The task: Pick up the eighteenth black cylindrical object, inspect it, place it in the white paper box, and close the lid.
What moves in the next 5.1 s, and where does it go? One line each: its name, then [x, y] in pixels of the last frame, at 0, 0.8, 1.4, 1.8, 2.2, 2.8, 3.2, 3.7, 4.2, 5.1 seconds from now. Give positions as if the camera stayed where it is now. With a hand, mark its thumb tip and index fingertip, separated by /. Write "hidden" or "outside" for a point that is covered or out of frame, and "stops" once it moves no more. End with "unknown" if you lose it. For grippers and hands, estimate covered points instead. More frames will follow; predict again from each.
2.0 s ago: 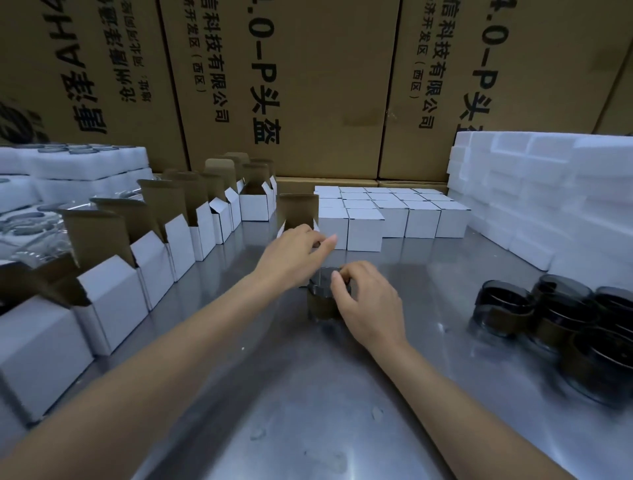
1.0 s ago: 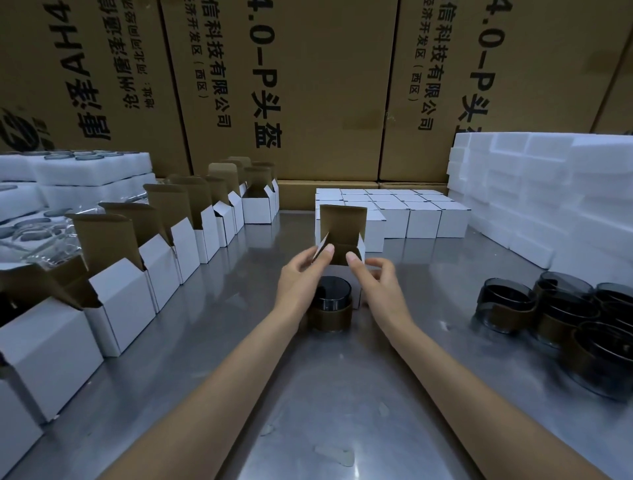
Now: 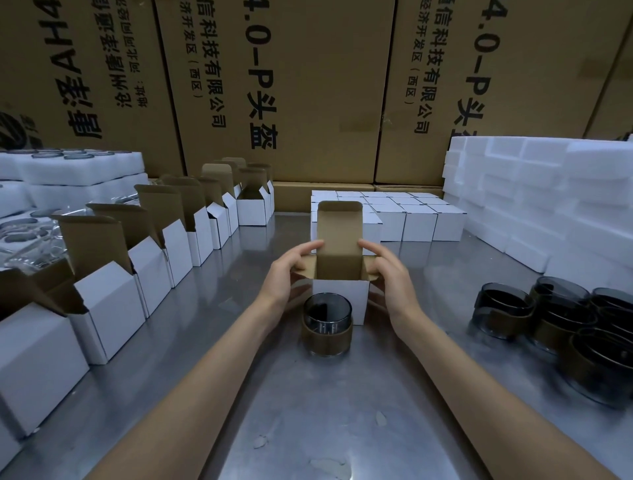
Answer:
dark glass cup with brown band: [327, 324] [327, 324] [325, 270] [334, 266] [342, 272] [345, 272] hidden hidden hidden hidden
small white paper box: [340, 285] [344, 289] [348, 294] [344, 293] [345, 292] [346, 294] [345, 293] [344, 294] [343, 294] [400, 265]
left hand: [304, 267]/[328, 244] [308, 265]/[327, 246] [309, 251]/[324, 242] [304, 252]/[325, 238] [308, 243]/[327, 234] [330, 265]/[330, 241] [327, 269]/[328, 260] [335, 282]/[333, 260] [329, 267]/[332, 263] [321, 276]/[319, 257]
right hand: [369, 268]/[352, 244] [323, 253]/[341, 267] [321, 247]/[329, 260] [337, 262]/[336, 259] [360, 234]/[340, 245] [357, 263]/[358, 241] [360, 265]/[357, 257] [347, 275]/[352, 254] [349, 277]/[353, 255] [392, 263]/[411, 245]

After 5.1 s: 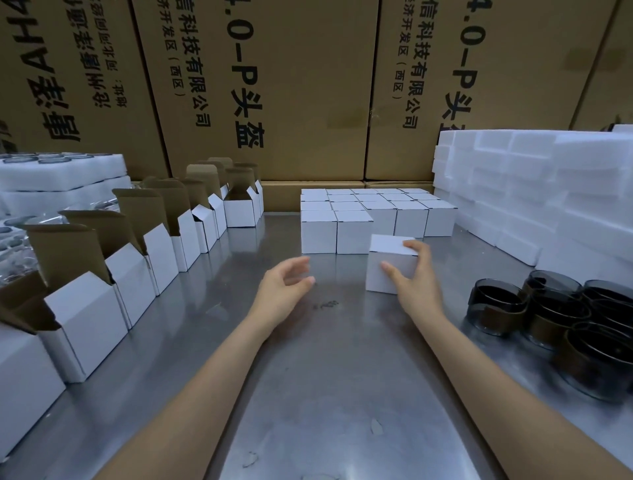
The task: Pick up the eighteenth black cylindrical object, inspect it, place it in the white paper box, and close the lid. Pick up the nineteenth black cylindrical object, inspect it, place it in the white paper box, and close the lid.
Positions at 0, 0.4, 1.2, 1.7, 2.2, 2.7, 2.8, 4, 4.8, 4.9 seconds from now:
small white paper box: [392, 264] [395, 239] [390, 231] stops
dark glass cup with brown band: [497, 307] [497, 307] [497, 307] [497, 307] [497, 307] [484, 304] [456, 297] [334, 294] stops
left hand: [312, 278]/[309, 258] [301, 252]/[288, 235] [303, 241]/[300, 235] [304, 251]/[297, 237] [302, 281]/[310, 276] [297, 296]/[305, 290] [297, 294]/[306, 289] [319, 322]/[326, 267] [341, 318]/[326, 261] [344, 312]/[329, 276]
right hand: [383, 262]/[403, 243] [405, 243]/[420, 231] [402, 235]/[409, 232] [405, 237]/[414, 224] [403, 288]/[405, 269] [422, 300]/[432, 282] [401, 297]/[408, 278] [314, 321]/[342, 272] [334, 279]/[343, 274] [344, 273]/[340, 270]

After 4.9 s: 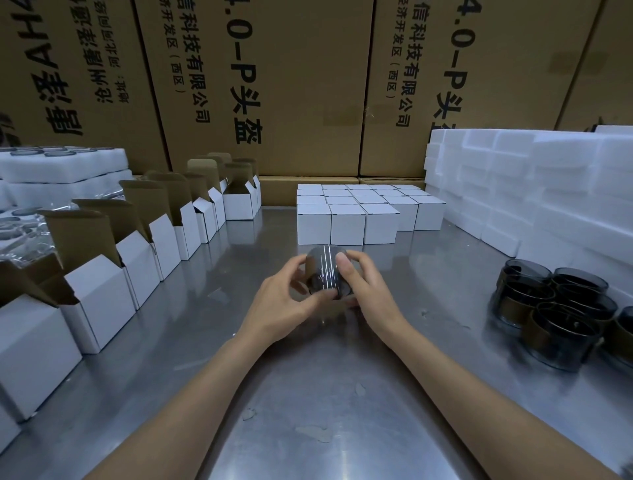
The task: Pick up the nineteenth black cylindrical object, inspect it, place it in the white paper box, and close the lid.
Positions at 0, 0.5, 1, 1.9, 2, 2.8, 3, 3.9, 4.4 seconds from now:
dark glass cup with brown band: [327, 271] [318, 268] [323, 270] [318, 272] [314, 270] [323, 270] [319, 266] [323, 273] [323, 284]
left hand: [335, 292]/[321, 261] [308, 258]/[311, 289] [324, 295]/[314, 251] [323, 297]/[306, 253] [321, 297]/[306, 248] [319, 293]/[312, 247] [317, 289]/[304, 250] [324, 297]/[306, 245] [314, 302]/[311, 267]
right hand: [335, 257]/[332, 256] [331, 262]/[327, 277] [326, 294]/[333, 254] [319, 294]/[328, 253] [317, 293]/[326, 253] [319, 290]/[329, 245] [316, 292]/[331, 243] [319, 293]/[329, 247] [321, 301]/[326, 265]

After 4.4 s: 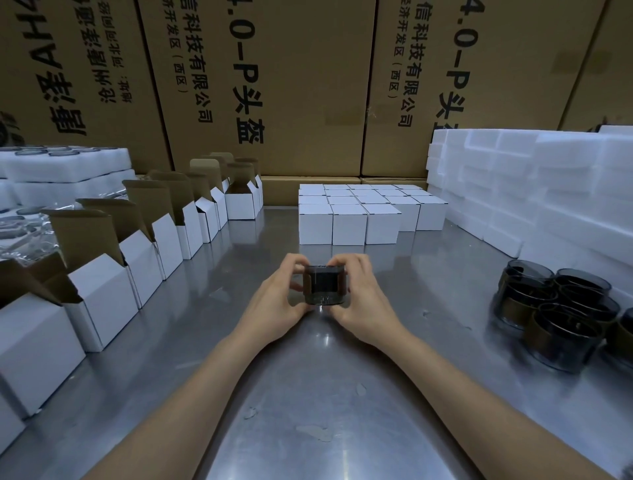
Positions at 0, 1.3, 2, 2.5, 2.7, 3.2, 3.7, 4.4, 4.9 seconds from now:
dark glass cup with brown band: [324, 284] [326, 258] [327, 254] [336, 268] [342, 281] [347, 292] [347, 301] stops
small white paper box: [241, 203] [241, 203] [243, 191] [266, 229] [283, 247] [293, 253] [315, 266] [333, 273] [334, 275]
left hand: [315, 302]/[313, 268] [254, 227]/[252, 211] [255, 211]/[255, 209] [271, 228]/[282, 226] [287, 240]/[301, 242] [287, 232]/[260, 209] [305, 238]/[288, 226] [304, 247]/[303, 236] [304, 254]/[322, 232]
right hand: [322, 301]/[327, 265] [318, 296]/[327, 261] [310, 305]/[328, 275] [318, 299]/[334, 270] [315, 297]/[338, 270] [345, 254]/[344, 266] [359, 248]/[352, 252] [359, 251]/[348, 251] [360, 256]/[362, 234]

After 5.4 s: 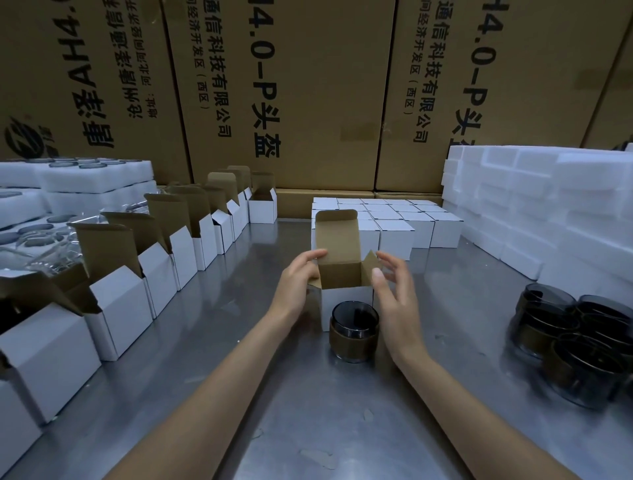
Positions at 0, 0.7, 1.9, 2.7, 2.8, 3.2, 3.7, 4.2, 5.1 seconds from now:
dark glass cup with brown band: [354, 332] [353, 296] [345, 285] hidden hidden hidden hidden hidden hidden
small white paper box: [345, 294] [338, 295] [348, 306] [354, 308] [353, 308] [351, 308] [352, 310] [352, 310] [433, 263]
left hand: [316, 270]/[332, 253] [318, 267]/[328, 241] [325, 271]/[337, 243] [337, 279]/[342, 270] [336, 280]/[344, 277] [346, 300]/[349, 275] [347, 292]/[349, 275] [343, 284]/[345, 278] [309, 251]/[299, 240]
right hand: [373, 266]/[374, 252] [352, 272]/[365, 300] [350, 278]/[352, 291] [369, 278]/[360, 271] [373, 278]/[361, 275] [352, 282]/[358, 269] [353, 276]/[356, 275] [350, 288]/[351, 276] [435, 251]/[445, 247]

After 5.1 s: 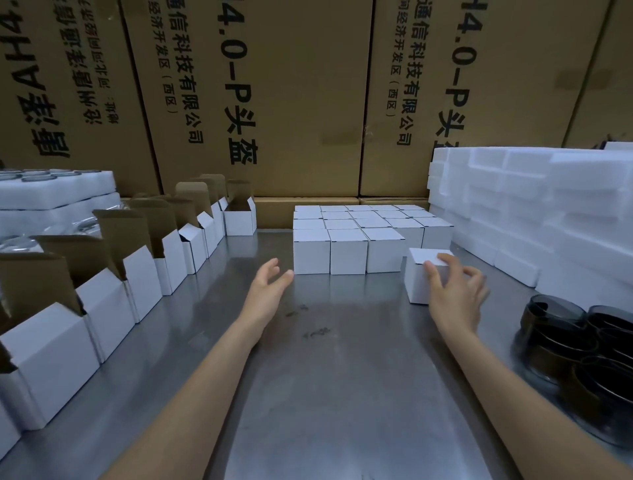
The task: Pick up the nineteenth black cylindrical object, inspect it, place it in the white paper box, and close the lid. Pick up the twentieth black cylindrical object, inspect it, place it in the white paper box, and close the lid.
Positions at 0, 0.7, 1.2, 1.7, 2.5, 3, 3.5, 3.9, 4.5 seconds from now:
small white paper box: [428, 276] [417, 249] stops
dark glass cup with brown band: [553, 314] [553, 314] [553, 314] [553, 317] [387, 315] [341, 326] [335, 324] [336, 319] [329, 318]
left hand: [290, 269]/[278, 256] [303, 266]/[296, 249] [299, 268]/[290, 252] [294, 310]/[299, 299] [302, 329]/[305, 319] [327, 349]/[313, 307] [326, 344]/[319, 302] [323, 344]/[323, 294] [321, 314]/[319, 328]
right hand: [429, 263]/[439, 257] [407, 244]/[432, 226] [414, 257]/[438, 240] [465, 295]/[485, 282] [344, 313]/[345, 296] [334, 337]/[351, 293] [324, 348]/[343, 301] [325, 344]/[345, 302] [335, 313]/[337, 319]

